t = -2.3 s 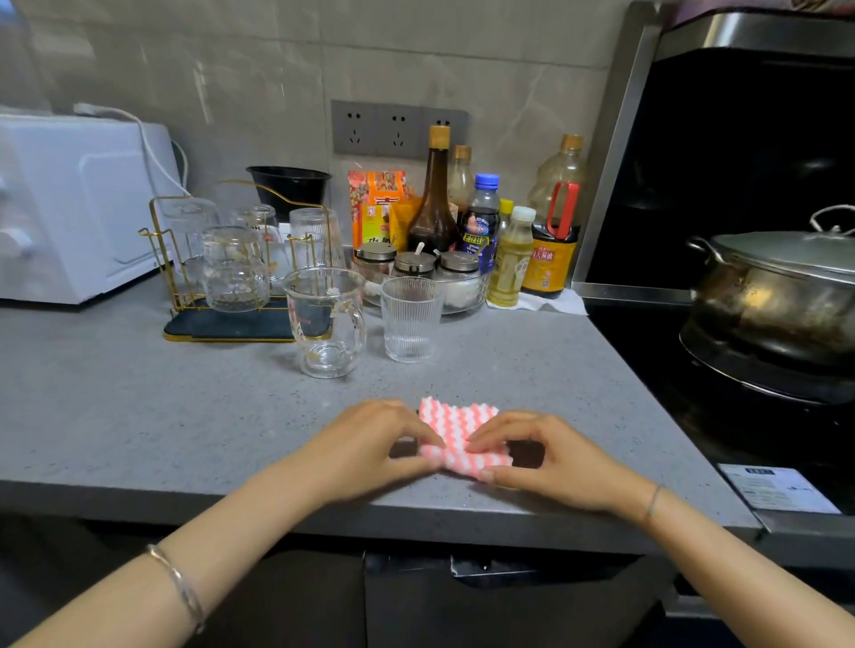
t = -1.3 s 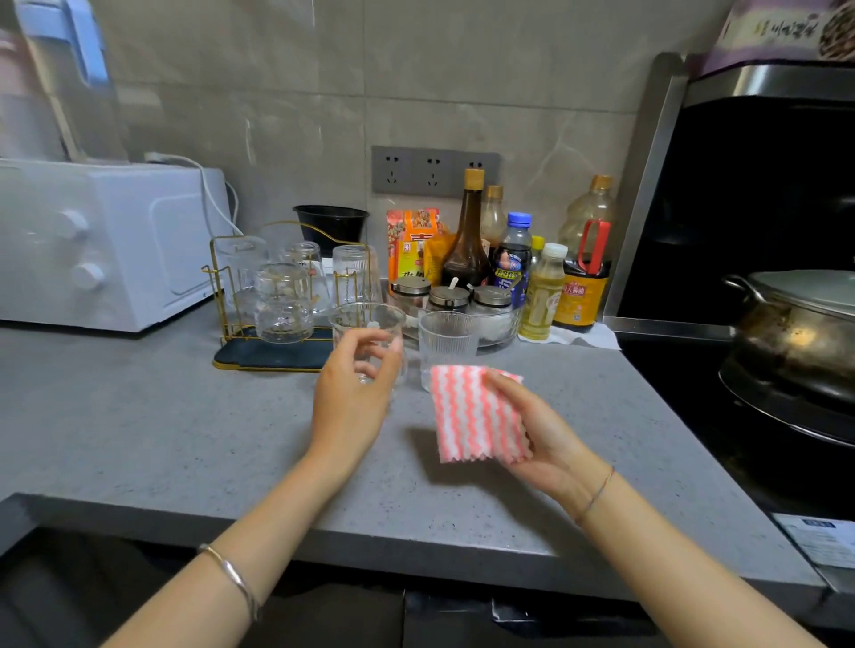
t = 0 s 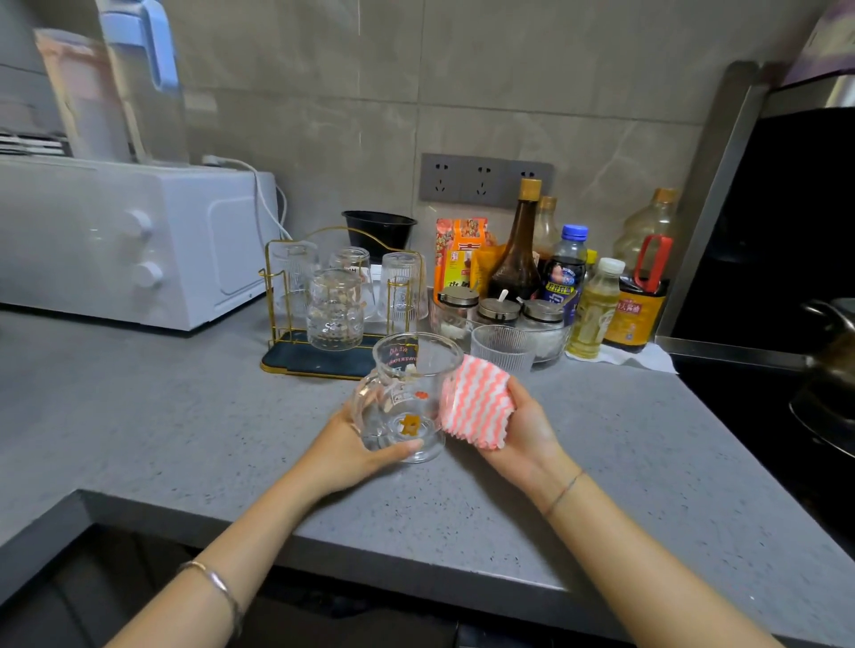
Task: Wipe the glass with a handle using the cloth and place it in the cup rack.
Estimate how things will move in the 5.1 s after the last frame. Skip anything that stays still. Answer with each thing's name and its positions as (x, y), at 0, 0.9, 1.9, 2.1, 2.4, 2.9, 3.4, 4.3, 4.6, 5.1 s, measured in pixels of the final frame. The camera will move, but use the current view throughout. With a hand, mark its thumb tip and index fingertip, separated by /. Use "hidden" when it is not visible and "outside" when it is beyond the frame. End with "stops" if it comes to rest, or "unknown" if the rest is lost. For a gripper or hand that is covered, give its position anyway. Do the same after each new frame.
pink and white striped cloth: (476, 402) (520, 310) (492, 378) (494, 398) (522, 355) (501, 402) (594, 273) (534, 347) (621, 190) (552, 320)
printed glass mug with handle: (412, 397) (491, 371) (476, 345) (481, 347) (501, 364) (482, 347) (528, 379) (540, 288) (556, 322) (538, 308)
left hand: (422, 448)/(403, 402) (462, 333)/(480, 322) (393, 307)/(513, 328) (394, 313)/(527, 319) (422, 318)/(540, 350) (389, 310)/(520, 325) (475, 324)/(556, 336) (514, 296)/(546, 283) (546, 352)/(564, 328) (517, 322)/(564, 318)
right hand: (495, 370)/(457, 372) (508, 325)/(488, 259) (481, 408)/(439, 351) (482, 434)/(436, 405) (527, 343)/(468, 370) (505, 423)/(443, 399) (568, 270)/(532, 270) (530, 363)/(471, 341) (623, 185)/(550, 170) (548, 329)/(487, 316)

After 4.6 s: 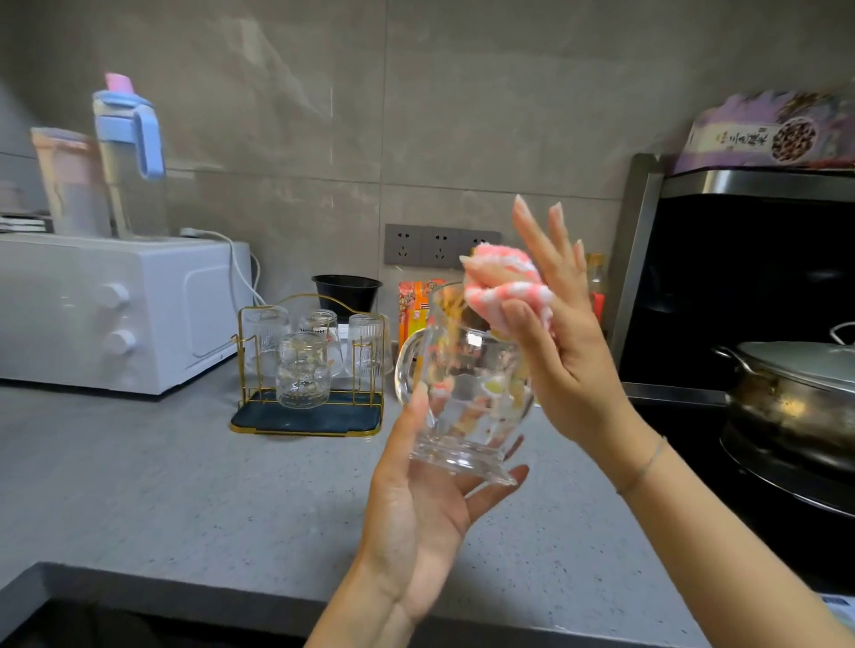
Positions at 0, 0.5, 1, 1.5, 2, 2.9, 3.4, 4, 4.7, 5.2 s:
pink and white striped cloth: (508, 283) (464, 380) (525, 304) (504, 324) (483, 355) (459, 335) (468, 404) (524, 299) (453, 416) (523, 292)
printed glass mug with handle: (472, 381) (460, 369) (481, 387) (469, 385) (465, 382) (460, 378) (454, 373) (486, 389) (474, 379) (483, 391)
left hand: (448, 408)/(484, 384) (435, 384)/(482, 377) (430, 386)/(494, 390) (459, 392)/(459, 359) (436, 382)/(479, 378) (431, 373)/(458, 356) (429, 403)/(483, 385) (431, 378)/(493, 394) (413, 399)/(477, 392) (428, 385)/(497, 402)
right hand: (505, 282)/(460, 267) (460, 388)/(417, 379) (504, 310)/(487, 308) (495, 333)/(460, 296) (488, 350)/(436, 337) (453, 328)/(412, 323) (465, 409)/(417, 367) (511, 309)/(488, 305) (451, 428)/(409, 386) (518, 302)/(484, 288)

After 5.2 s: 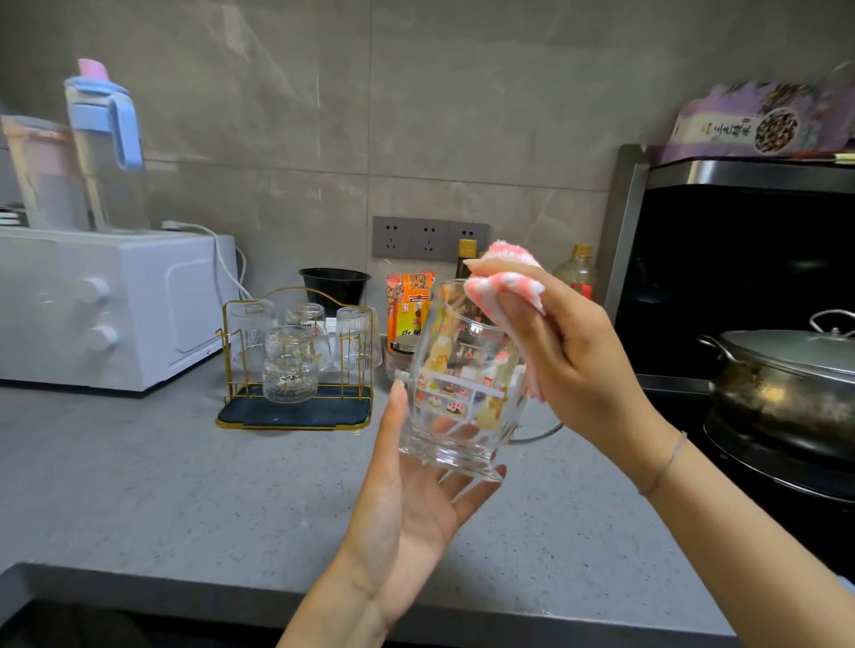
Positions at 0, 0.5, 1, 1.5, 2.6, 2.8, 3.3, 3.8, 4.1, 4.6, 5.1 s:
pink and white striped cloth: (506, 281) (453, 343) (487, 307) (495, 281) (540, 276) (539, 289) (471, 396) (455, 387) (470, 480) (484, 503) (461, 562)
printed glass mug with handle: (468, 381) (446, 382) (465, 394) (470, 391) (472, 381) (468, 391) (430, 389) (447, 444) (438, 504) (467, 504) (450, 543)
left hand: (412, 376)/(482, 392) (416, 393)/(460, 383) (441, 411)/(481, 407) (437, 402)/(482, 400) (432, 376)/(481, 377) (425, 386)/(472, 374) (407, 391)/(468, 392) (412, 466)/(449, 417) (414, 494)/(448, 467) (407, 485)/(466, 497) (372, 512)/(387, 482)
right hand: (501, 291)/(468, 278) (449, 371)/(428, 302) (479, 326)/(443, 287) (495, 276)/(457, 279) (533, 287)/(522, 256) (534, 306)/(517, 267) (470, 412)/(446, 360) (459, 342)/(474, 387) (492, 505)/(467, 484) (484, 551)/(463, 518) outside/(435, 576)

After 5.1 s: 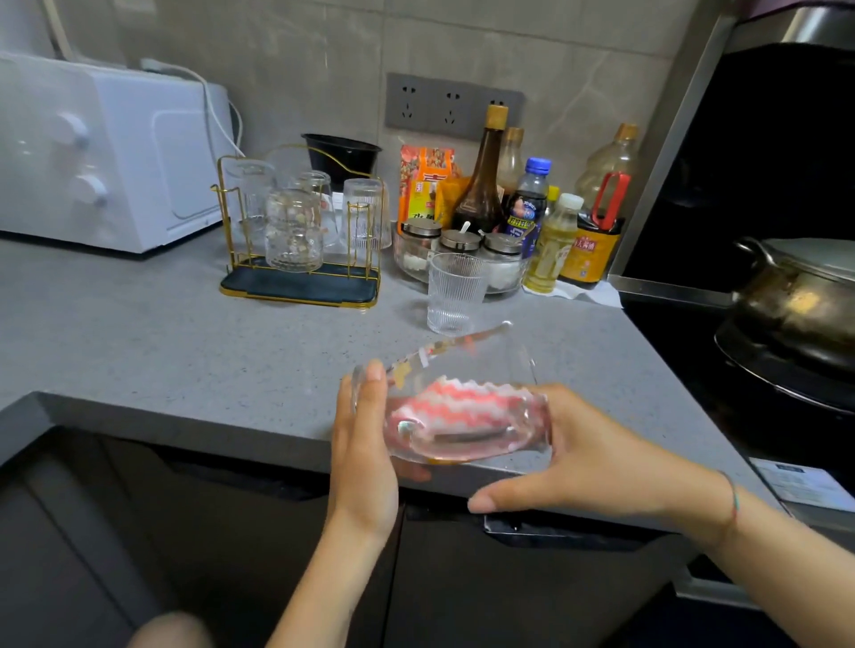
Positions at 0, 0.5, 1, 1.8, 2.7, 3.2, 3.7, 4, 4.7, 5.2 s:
pink and white striped cloth: (468, 414) (482, 402) (477, 403) (489, 416) (486, 404) (487, 408) (469, 434) (475, 430) (481, 418) (489, 409)
printed glass mug with handle: (457, 398) (471, 402) (465, 394) (473, 425) (476, 410) (473, 406) (456, 425) (468, 427) (466, 417) (472, 406)
left hand: (379, 359)/(393, 345) (411, 371)/(405, 340) (361, 358)/(422, 358) (378, 370)/(409, 356) (409, 375)/(423, 362) (412, 379)/(390, 320) (376, 422)/(394, 381) (410, 452)/(396, 355) (414, 410)/(408, 365) (407, 410)/(395, 329)
right hand: (477, 497)/(440, 424) (482, 428)/(446, 402) (463, 471)/(428, 433) (493, 466)/(433, 397) (478, 466)/(447, 406) (474, 450)/(457, 410) (465, 516)/(435, 454) (475, 473)/(434, 438) (469, 483)/(432, 421) (479, 448)/(456, 407)

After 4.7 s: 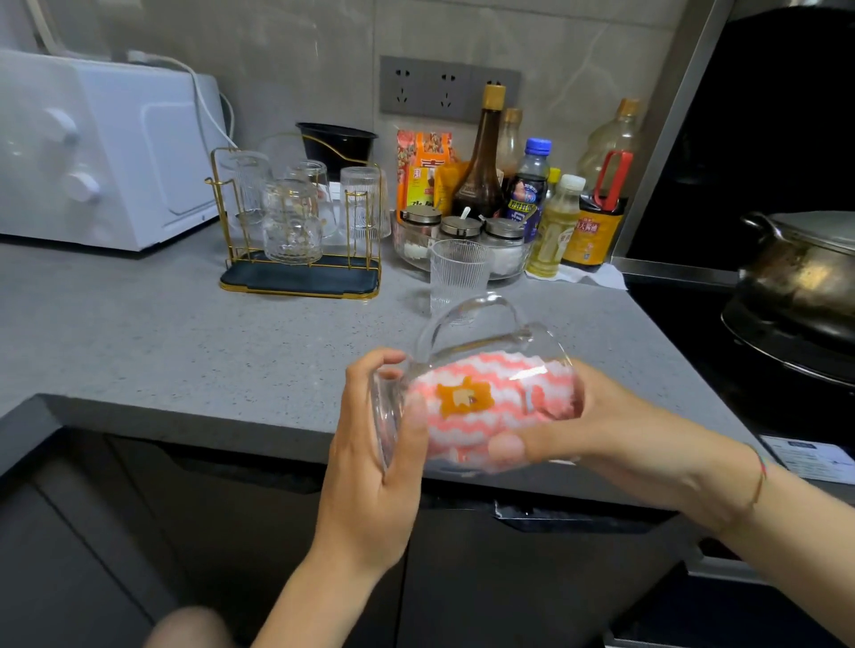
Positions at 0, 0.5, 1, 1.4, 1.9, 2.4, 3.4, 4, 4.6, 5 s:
pink and white striped cloth: (492, 404) (499, 394) (492, 398) (486, 391) (480, 387) (494, 401) (505, 390) (527, 364) (513, 390) (514, 400)
printed glass mug with handle: (477, 404) (482, 392) (472, 397) (480, 396) (461, 390) (481, 401) (495, 389) (495, 372) (505, 383) (484, 431)
left hand: (424, 398)/(415, 353) (417, 398)/(400, 317) (400, 375)/(402, 347) (422, 390)/(414, 327) (390, 367)/(409, 361) (457, 401)/(416, 342) (432, 390)/(421, 284) (396, 358)/(425, 357) (465, 427)/(442, 338) (461, 407)/(483, 362)
right hand: (482, 469)/(442, 409) (491, 435)/(465, 394) (498, 486)/(435, 394) (540, 412)/(451, 380) (494, 479)/(451, 399) (496, 442)/(463, 408) (501, 443)/(464, 397) (508, 434)/(490, 388) (545, 423)/(491, 408) (532, 456)/(489, 427)

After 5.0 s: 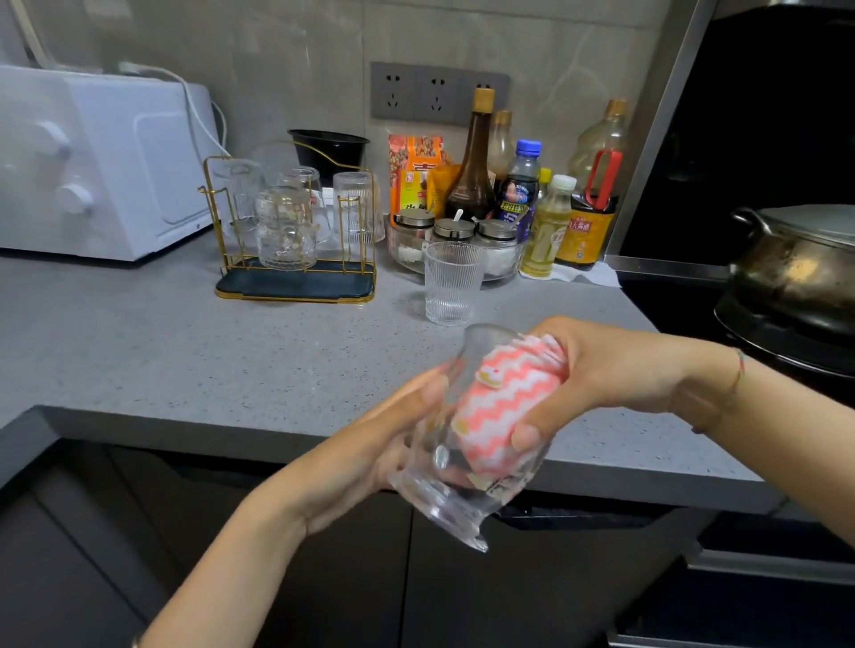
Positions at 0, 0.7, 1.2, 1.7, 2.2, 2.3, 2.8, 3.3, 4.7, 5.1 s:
pink and white striped cloth: (508, 398) (558, 276) (421, 415) (446, 410) (474, 343) (484, 350) (498, 255) (541, 280) (516, 301) (529, 310)
printed glass mug with handle: (478, 430) (423, 380) (390, 387) (422, 368) (441, 381) (437, 377) (466, 407) (462, 402) (475, 375) (472, 387)
left hand: (454, 407)/(477, 363) (380, 350)/(459, 372) (375, 351)/(485, 402) (408, 337)/(514, 394) (411, 339)/(501, 359) (404, 339)/(491, 356) (488, 433)/(427, 316) (472, 421)/(438, 324) (517, 466)/(479, 349) (467, 431)/(501, 380)
right hand: (526, 453)/(484, 426) (584, 256)/(539, 227) (431, 464)/(401, 401) (459, 453)/(430, 392) (490, 399)/(462, 352) (508, 386)/(485, 336) (513, 296)/(471, 250) (572, 241)/(531, 225) (456, 262)/(482, 317) (476, 270)/(504, 319)

